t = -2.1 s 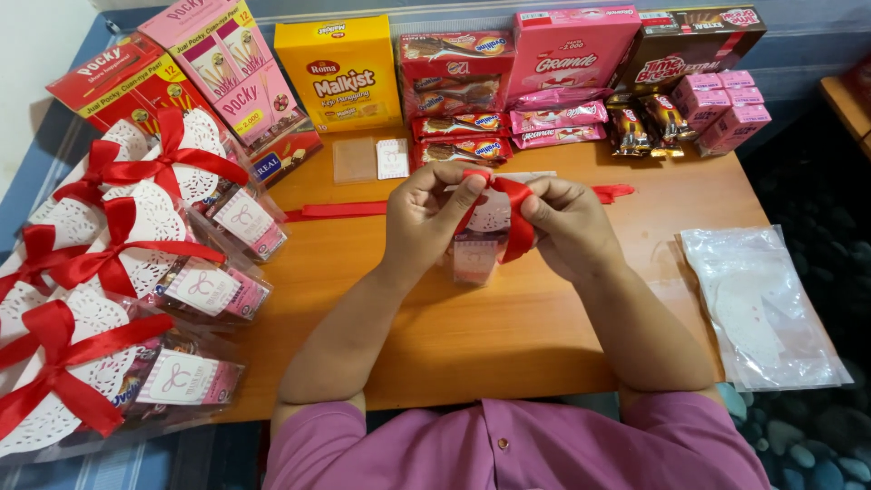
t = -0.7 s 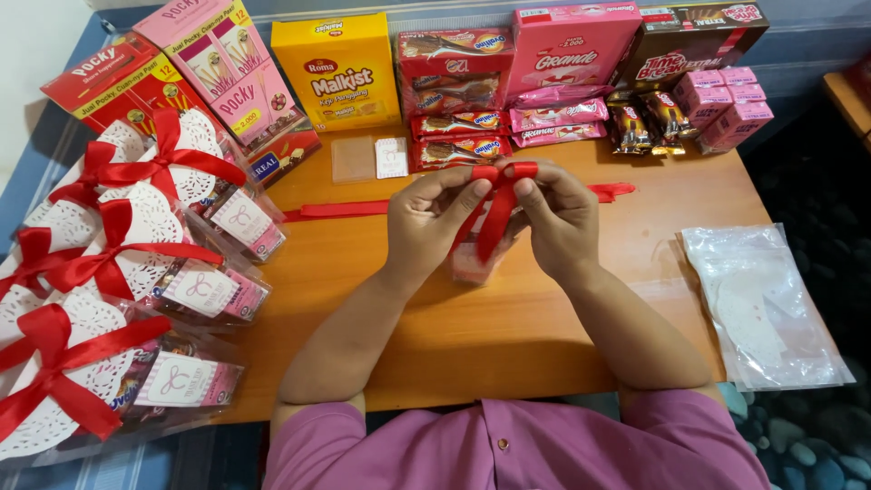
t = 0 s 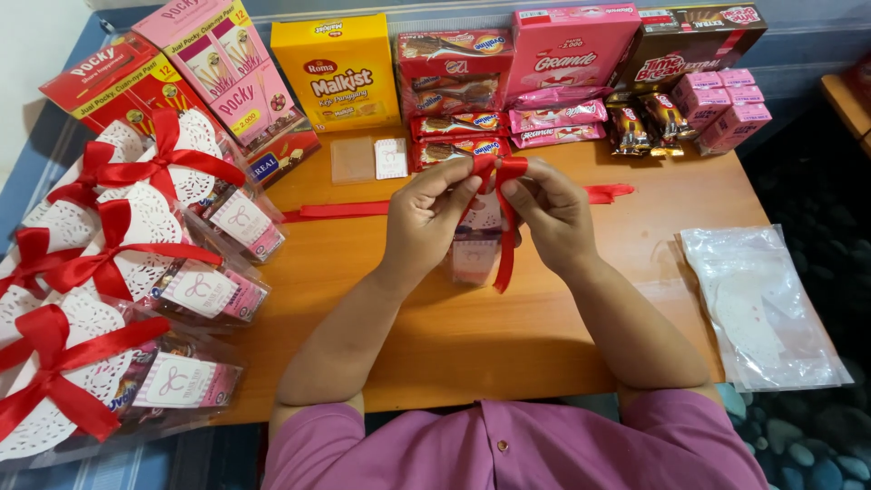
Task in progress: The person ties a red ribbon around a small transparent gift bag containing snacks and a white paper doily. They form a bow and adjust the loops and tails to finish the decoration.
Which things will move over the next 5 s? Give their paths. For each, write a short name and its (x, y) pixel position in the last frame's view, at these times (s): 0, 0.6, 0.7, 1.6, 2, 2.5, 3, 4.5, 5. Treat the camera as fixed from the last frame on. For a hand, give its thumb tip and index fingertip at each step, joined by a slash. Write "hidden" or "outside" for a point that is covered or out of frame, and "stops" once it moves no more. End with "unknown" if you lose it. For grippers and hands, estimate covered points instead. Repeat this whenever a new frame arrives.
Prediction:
red satin ribbon: (499, 177) (498, 176) (498, 179) (499, 204) (496, 206) (490, 196) (482, 206) (501, 203) (498, 198)
left hand: (477, 176)/(481, 166) (477, 183)/(478, 159) (478, 186)/(480, 161) (488, 195)/(492, 181) (491, 195)/(499, 182) (485, 192)/(482, 182) (485, 190)/(468, 183) (478, 221)/(485, 231) (463, 208)/(465, 225)
right hand: (510, 182)/(503, 168) (514, 185)/(503, 167) (516, 184)/(503, 168) (506, 194)/(518, 160) (502, 199)/(504, 175) (501, 193)/(506, 178) (503, 204)/(492, 203) (500, 212)/(490, 188) (522, 187)/(538, 169)

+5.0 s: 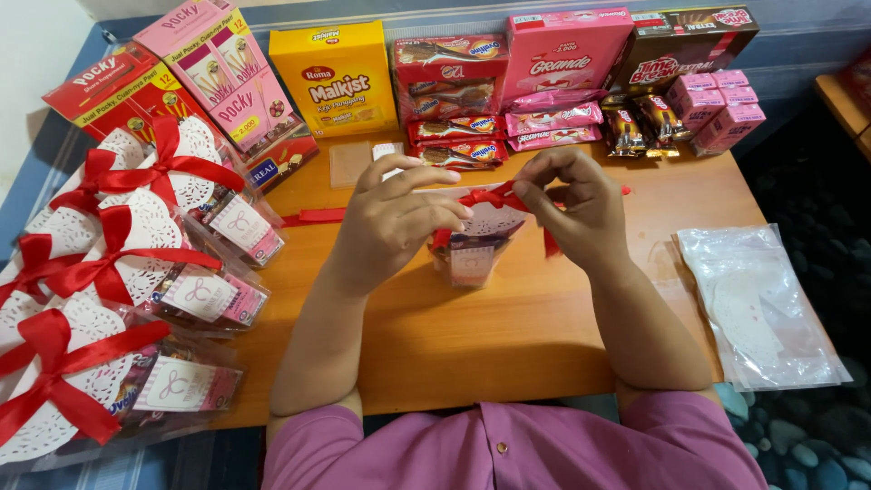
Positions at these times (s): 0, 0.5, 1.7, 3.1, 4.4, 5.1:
red satin ribbon: (493, 199) (485, 194) (464, 201) (474, 204) (478, 198) (479, 195)
left hand: (458, 209)/(460, 226) (424, 199)/(432, 220) (413, 186)/(436, 204) (429, 185)/(444, 179) (428, 206)/(453, 174) (440, 191)/(438, 143)
right hand: (517, 188)/(532, 170) (541, 178)/(540, 168) (477, 191)/(475, 190) (476, 207)/(473, 224) (513, 188)/(518, 156) (523, 181)/(540, 171)

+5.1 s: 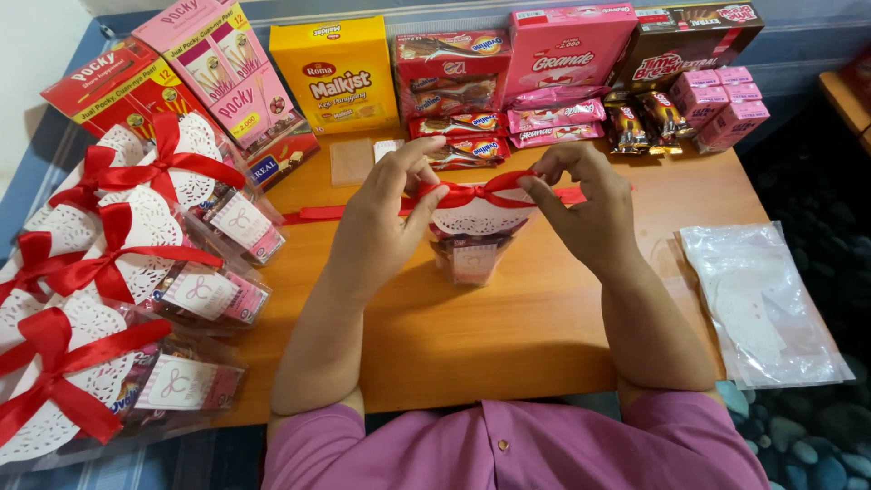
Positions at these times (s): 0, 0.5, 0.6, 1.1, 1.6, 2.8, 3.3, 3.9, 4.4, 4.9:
left hand: (442, 189)/(440, 140) (446, 221)/(423, 153) (447, 225)/(432, 171) (455, 243)/(461, 214) (466, 224)/(459, 201) (455, 209)/(470, 213) (457, 236)/(464, 243) (443, 240)/(460, 232) (449, 220)/(467, 209) (447, 226)/(469, 208)
right hand: (525, 178)/(542, 168) (519, 210)/(534, 198) (519, 217)/(526, 216) (490, 239)/(495, 222) (489, 190)/(480, 200) (515, 169)/(530, 166) (519, 166)/(535, 177) (516, 193)/(539, 177) (500, 213)/(515, 206) (499, 202)/(503, 201)

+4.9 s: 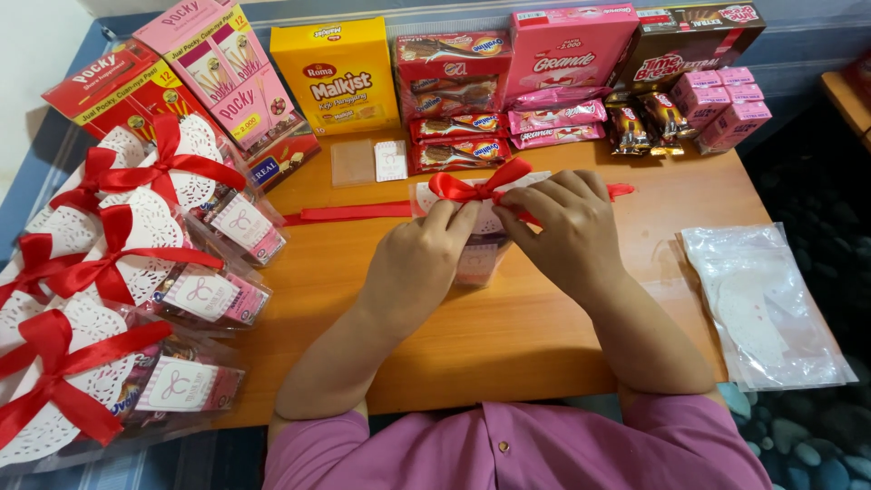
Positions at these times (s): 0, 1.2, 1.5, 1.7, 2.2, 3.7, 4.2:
left hand: (448, 227)/(470, 209) (454, 195)/(426, 187) (436, 197)/(433, 185) (441, 194)/(449, 175) (432, 177)/(430, 209) (444, 183)/(435, 185) (430, 217)/(420, 200)
right hand: (500, 204)/(504, 203) (530, 188)/(540, 164) (520, 182)/(524, 158) (520, 184)/(524, 165) (503, 215)/(503, 200) (535, 235)/(489, 205) (521, 178)/(530, 158)

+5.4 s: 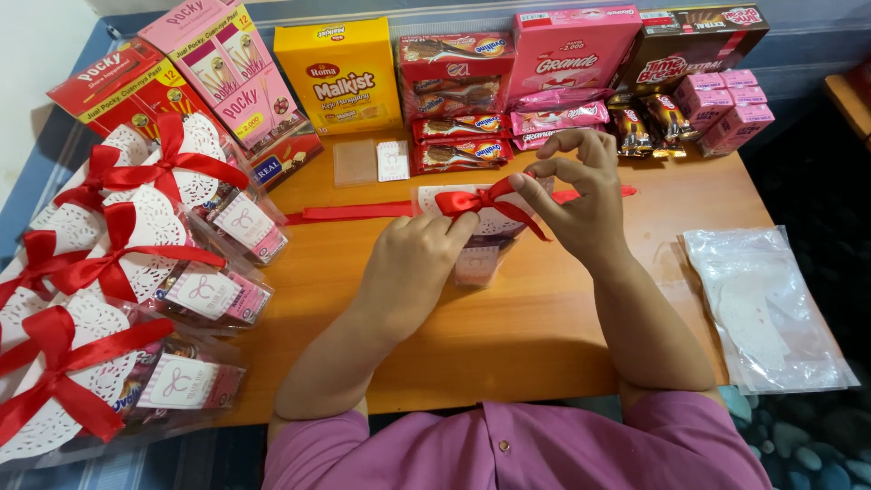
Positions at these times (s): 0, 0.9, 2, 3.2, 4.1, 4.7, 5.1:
left hand: (446, 235)/(464, 228) (449, 230)/(422, 216) (447, 206)/(445, 194) (456, 182)/(445, 175) (453, 180)/(444, 170) (455, 206)/(445, 173) (445, 201)/(449, 176)
right hand: (517, 176)/(531, 180) (523, 208)/(541, 197) (500, 221)/(500, 225) (522, 201)/(528, 201) (522, 208)/(527, 206) (517, 216)/(520, 207) (521, 208)/(523, 202)

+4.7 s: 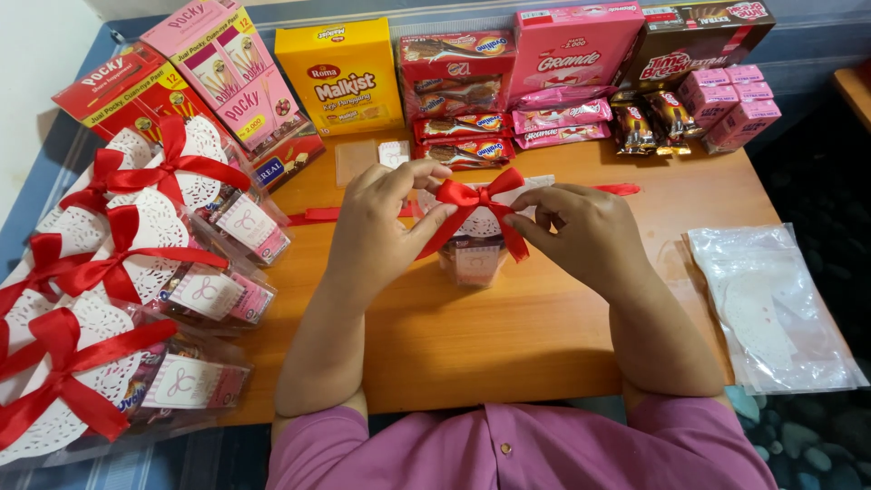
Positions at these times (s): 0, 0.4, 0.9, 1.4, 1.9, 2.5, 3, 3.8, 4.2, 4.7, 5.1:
left hand: (455, 207)/(446, 173) (446, 202)/(449, 176) (440, 204)/(447, 179) (457, 214)/(447, 179) (457, 195)/(445, 172) (455, 216)/(460, 207) (463, 215)/(469, 218) (454, 241)/(476, 216) (462, 255)/(475, 233) (483, 256)/(484, 218) (455, 220)/(431, 210)
right hand: (519, 216)/(521, 207) (523, 208)/(525, 202) (519, 209)/(526, 202) (527, 182)/(532, 178) (538, 182)/(540, 180) (504, 180)/(510, 159) (516, 170)/(527, 154) (478, 192)/(480, 178) (475, 175)/(484, 174) (476, 188)/(496, 143) (519, 193)/(532, 179)

